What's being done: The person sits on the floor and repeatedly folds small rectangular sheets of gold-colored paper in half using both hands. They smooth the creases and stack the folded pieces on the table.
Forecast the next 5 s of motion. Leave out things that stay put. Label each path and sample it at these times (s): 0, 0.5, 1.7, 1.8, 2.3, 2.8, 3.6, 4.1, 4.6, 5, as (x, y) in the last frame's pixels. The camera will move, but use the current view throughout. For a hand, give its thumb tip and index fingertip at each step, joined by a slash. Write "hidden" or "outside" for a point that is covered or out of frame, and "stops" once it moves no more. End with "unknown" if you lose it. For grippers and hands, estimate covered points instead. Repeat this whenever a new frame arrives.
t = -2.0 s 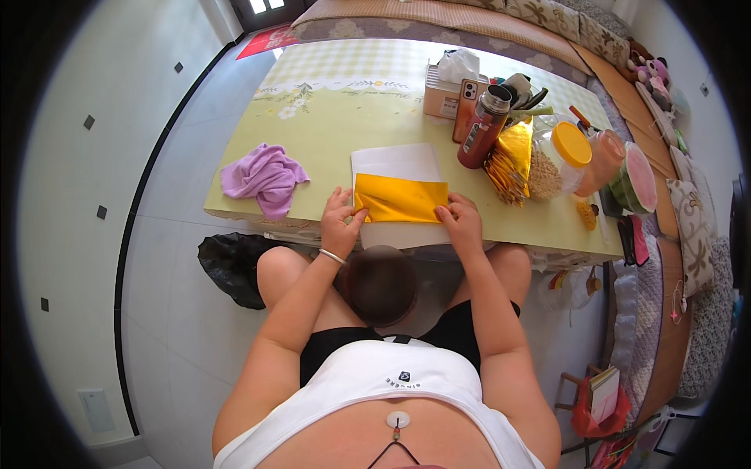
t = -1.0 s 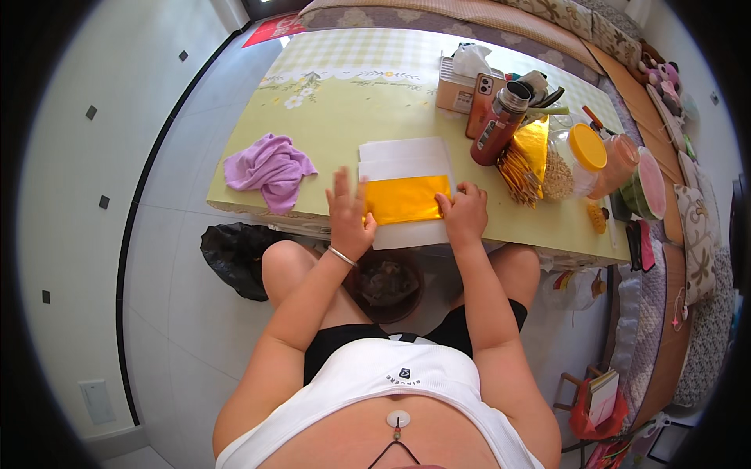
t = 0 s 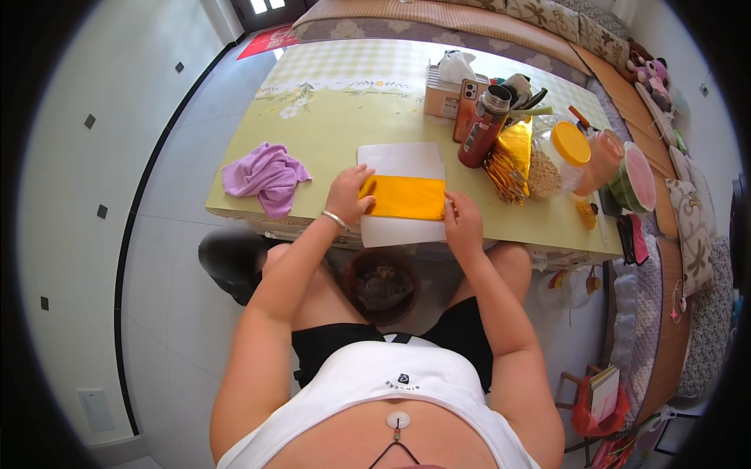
gold foil paper sheet: (404, 197) (401, 194) (400, 211) (400, 212) (399, 211) (396, 212) (399, 214) (405, 200) (422, 185) (411, 188)
left hand: (375, 202)/(373, 174) (361, 184)/(358, 176) (370, 202)/(358, 204) (370, 202)/(357, 205) (373, 202)/(359, 202) (374, 206)/(360, 205) (378, 235)/(371, 205) (401, 208)/(409, 203) (408, 229)/(411, 209) (380, 234)/(377, 232)
right hand: (442, 208)/(453, 183) (436, 195)/(446, 181) (438, 210)/(442, 218) (438, 211)/(442, 219) (438, 214)/(444, 221) (419, 220)/(418, 200) (439, 233)/(435, 215) (435, 220)/(431, 196) (428, 233)/(426, 230) (430, 234)/(433, 231)

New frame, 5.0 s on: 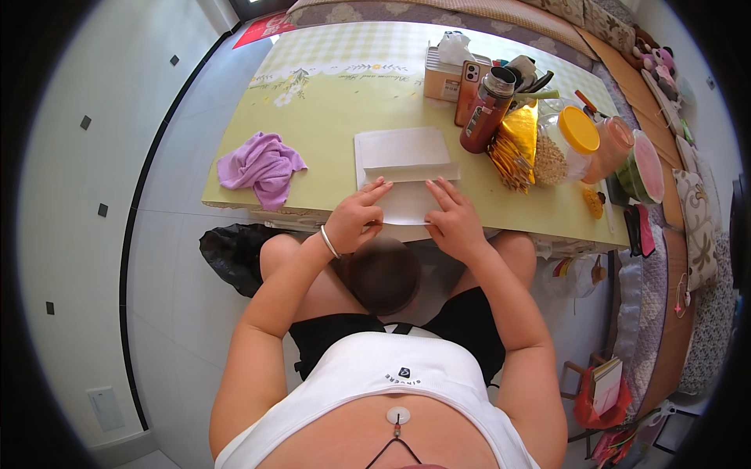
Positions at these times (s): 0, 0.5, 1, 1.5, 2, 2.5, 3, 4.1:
gold foil paper sheet: (411, 175) (411, 194) (412, 191) (414, 191) (411, 188) (407, 182) (384, 189) (387, 187)
left hand: (379, 224)/(376, 221) (375, 189)/(368, 192) (399, 199)/(397, 173) (414, 231)/(413, 193) (405, 240)/(411, 197) (379, 206)/(375, 173) (404, 206)/(396, 207) (401, 208)/(391, 214)
right hand: (431, 223)/(434, 220) (443, 187)/(452, 192) (440, 182)/(454, 186) (443, 182)/(453, 186) (407, 225)/(415, 187) (443, 213)/(443, 198) (424, 200)/(432, 198) (424, 199)/(433, 194)

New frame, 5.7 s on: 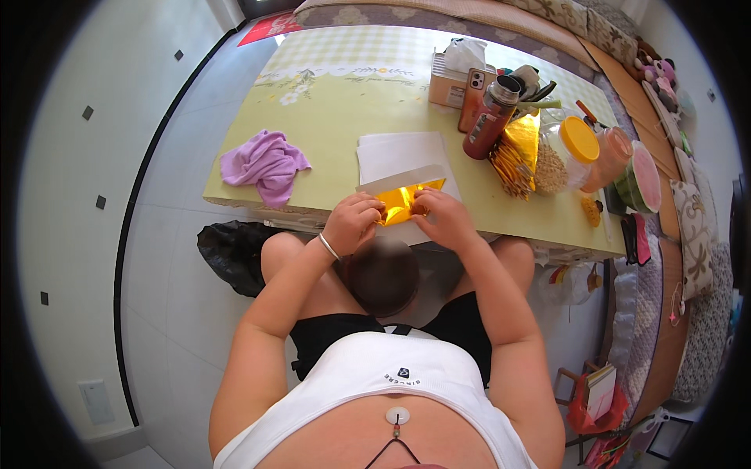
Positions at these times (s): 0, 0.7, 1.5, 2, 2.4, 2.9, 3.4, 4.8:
gold foil paper sheet: (401, 197) (400, 197) (400, 195) (401, 194) (400, 195) (400, 198) (403, 199) (396, 173)
left hand: (374, 223)/(378, 217) (368, 220)/(383, 211) (384, 196)/(377, 194) (378, 195)/(372, 196) (365, 200)/(364, 186) (384, 207)/(379, 199) (385, 197)/(382, 182) (359, 184)/(358, 181)
right hand: (414, 219)/(419, 212) (398, 227)/(404, 214) (397, 213)/(405, 210) (397, 211)/(392, 194) (396, 211)/(392, 195) (407, 203)/(401, 183) (424, 181)/(409, 158) (437, 180)/(438, 178)

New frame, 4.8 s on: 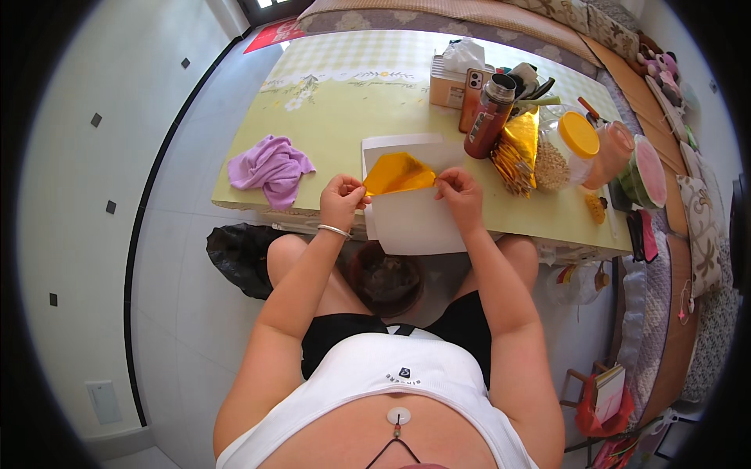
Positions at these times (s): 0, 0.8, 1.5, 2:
gold foil paper sheet: (398, 175) (397, 181) (398, 187) (491, 152)
left hand: (362, 186)/(361, 183) (362, 195)/(361, 191) (358, 195)/(356, 191) (453, 181)/(454, 178)

